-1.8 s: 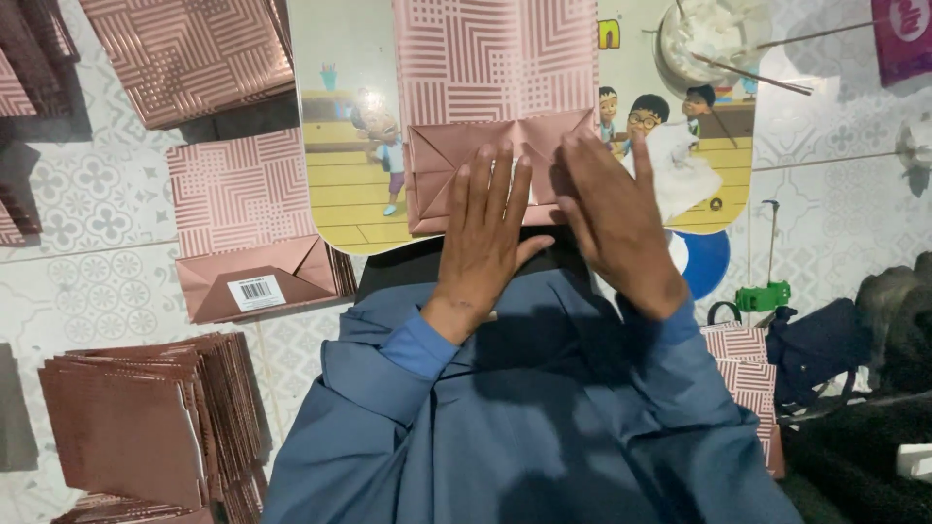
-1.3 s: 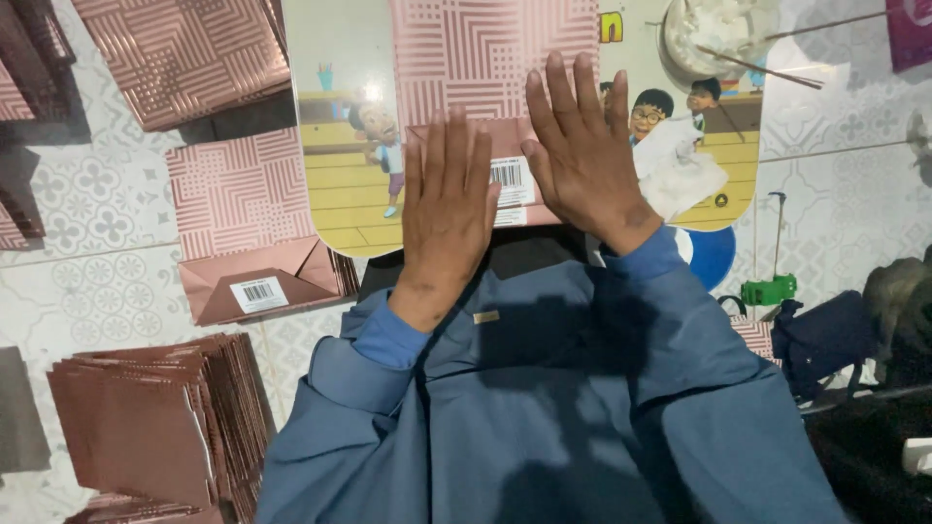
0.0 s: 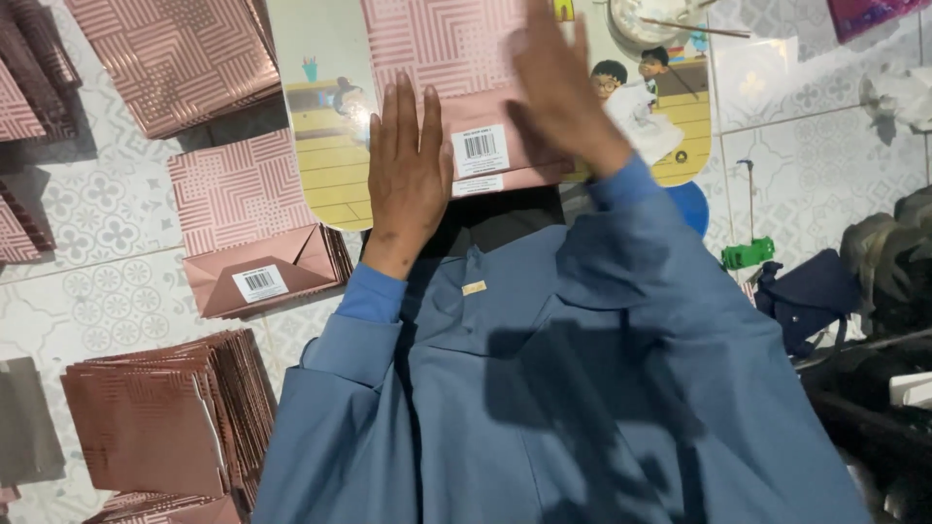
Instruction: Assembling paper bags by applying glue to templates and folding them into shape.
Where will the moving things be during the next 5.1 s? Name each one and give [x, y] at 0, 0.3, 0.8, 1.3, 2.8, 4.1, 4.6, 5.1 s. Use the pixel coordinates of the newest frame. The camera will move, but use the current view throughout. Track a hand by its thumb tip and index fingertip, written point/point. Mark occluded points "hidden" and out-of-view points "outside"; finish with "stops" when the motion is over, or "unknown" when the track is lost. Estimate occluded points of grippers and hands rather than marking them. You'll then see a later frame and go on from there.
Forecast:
white wiping cloth: [645, 124] [645, 124] [645, 124] [617, 130] [616, 78] stops
left hand: [448, 144]/[430, 88] [446, 140]/[426, 87] [440, 117]/[411, 67] [482, 147]/[504, 103] [510, 160]/[500, 100] [434, 126]/[406, 71] stops
right hand: [494, 99]/[504, 43] [448, 97]/[445, 38] [481, 60]/outside [616, 138]/[610, 121] [522, 84]/[526, 15] [478, 76]/[473, 24] [565, 9]/outside [419, 96]/[420, 29]

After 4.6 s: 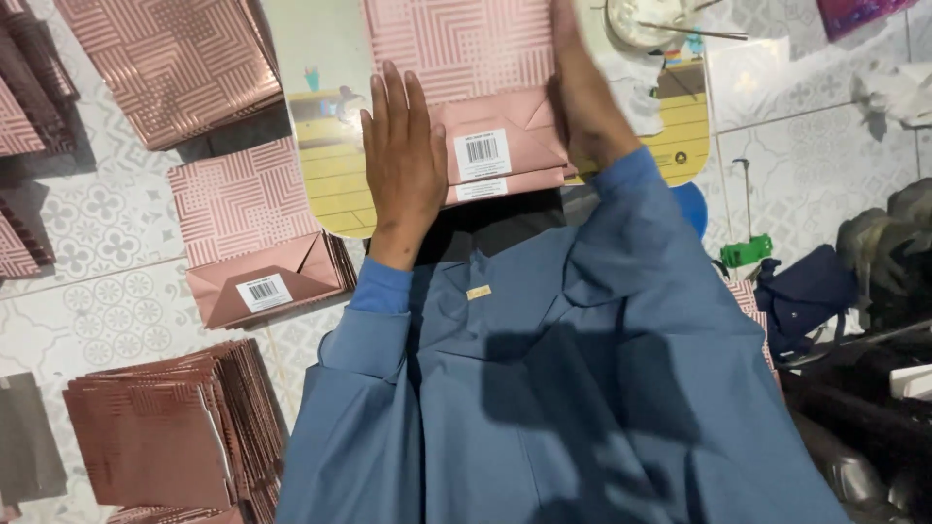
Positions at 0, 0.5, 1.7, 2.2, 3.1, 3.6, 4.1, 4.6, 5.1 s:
pink patterned paper bag: [466, 61] [458, 69] [459, 63] [461, 80] [460, 78] [457, 75] [449, 77] [448, 69] [439, 65]
left hand: [439, 127]/[411, 75] [436, 128]/[414, 77] [435, 106]/[421, 49] [454, 135]/[421, 72] [444, 133]/[424, 78] [432, 127]/[409, 73] [444, 132]/[407, 81] [437, 130]/[403, 80] [430, 127]/[392, 74]
right hand: [568, 17]/[543, 5] [424, 104]/[424, 38] [482, 49]/outside [478, 90]/[479, 33] [479, 94]/[495, 29] [509, 65]/[504, 16] [460, 111]/[479, 48] [500, 61]/outside [474, 46]/outside

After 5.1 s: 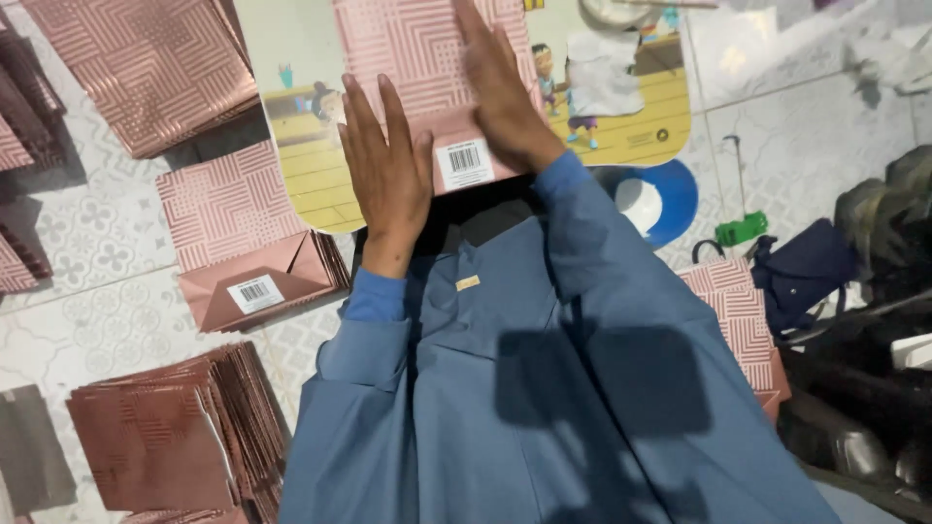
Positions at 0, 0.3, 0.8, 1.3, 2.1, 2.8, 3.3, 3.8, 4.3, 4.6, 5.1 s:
pink patterned paper bag: [434, 70] [449, 83] [460, 74] [466, 80] [412, 82] [412, 82] hidden hidden hidden hidden hidden
pink patterned paper bag: [240, 233] [240, 233] [240, 233] [240, 233] [240, 233] [213, 248] [414, 89] [476, 68] [475, 78] [473, 93] [466, 97]
left hand: [426, 131]/[386, 80] [452, 187]/[364, 106] [473, 205]/[376, 118] [465, 215]/[388, 116] [159, 291]/[181, 279] [157, 330]/[128, 315] [353, 207]/[291, 159] [438, 144]/[413, 75] [416, 100]/[422, 95] [418, 98]/[428, 88] [514, 138]/[488, 83]
right hand: [468, 51]/outside [558, 126]/[569, 37] [544, 185]/[539, 134] [550, 187]/[563, 118] [333, 285]/[303, 278] [284, 301]/[257, 270] [517, 172]/[512, 131] [572, 129]/[555, 111] [557, 176]/[538, 178] [534, 212]/[530, 202] [536, 189]/[530, 136]

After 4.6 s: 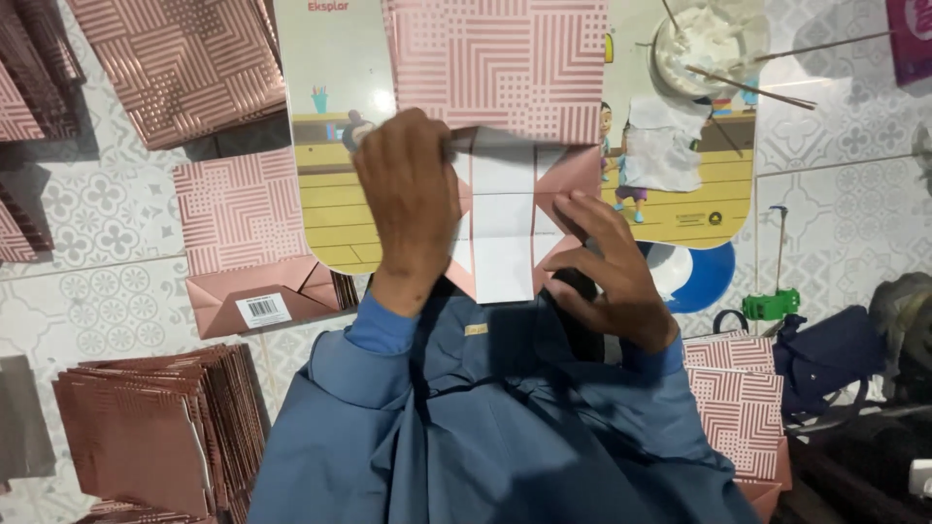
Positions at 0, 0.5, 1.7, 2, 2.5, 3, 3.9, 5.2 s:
wooden glue stick: [750, 87] [750, 87] [735, 67] [713, 73] [577, 129] [495, 135] [491, 134] [529, 116]
left hand: [437, 140]/[449, 133] [537, 190]/[517, 129] [549, 216]/[539, 141] [547, 218]/[533, 143] [546, 217]/[532, 144] [545, 213]/[532, 155] [547, 214]/[529, 168] [551, 215]/[536, 149]
right hand: [547, 277]/[544, 263] [552, 249]/[554, 194] [750, 81]/[753, 69] [734, 84]/[732, 71] [641, 155]/[636, 140] [546, 168]/[537, 147] [523, 178]/[511, 162] [568, 152]/[560, 128]

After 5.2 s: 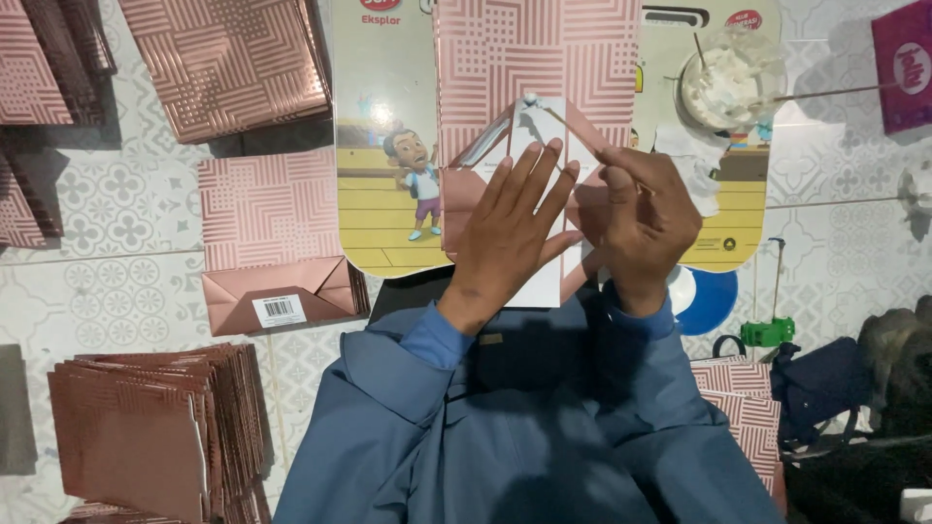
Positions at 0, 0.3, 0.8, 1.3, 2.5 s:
wooden glue stick: [580, 132] [660, 145] [634, 160] [665, 162] [623, 141]
right hand: [618, 168]/[611, 145] [691, 172]/[686, 149] [682, 184]/[670, 174] [707, 191]/[693, 179] [660, 171]/[648, 153]

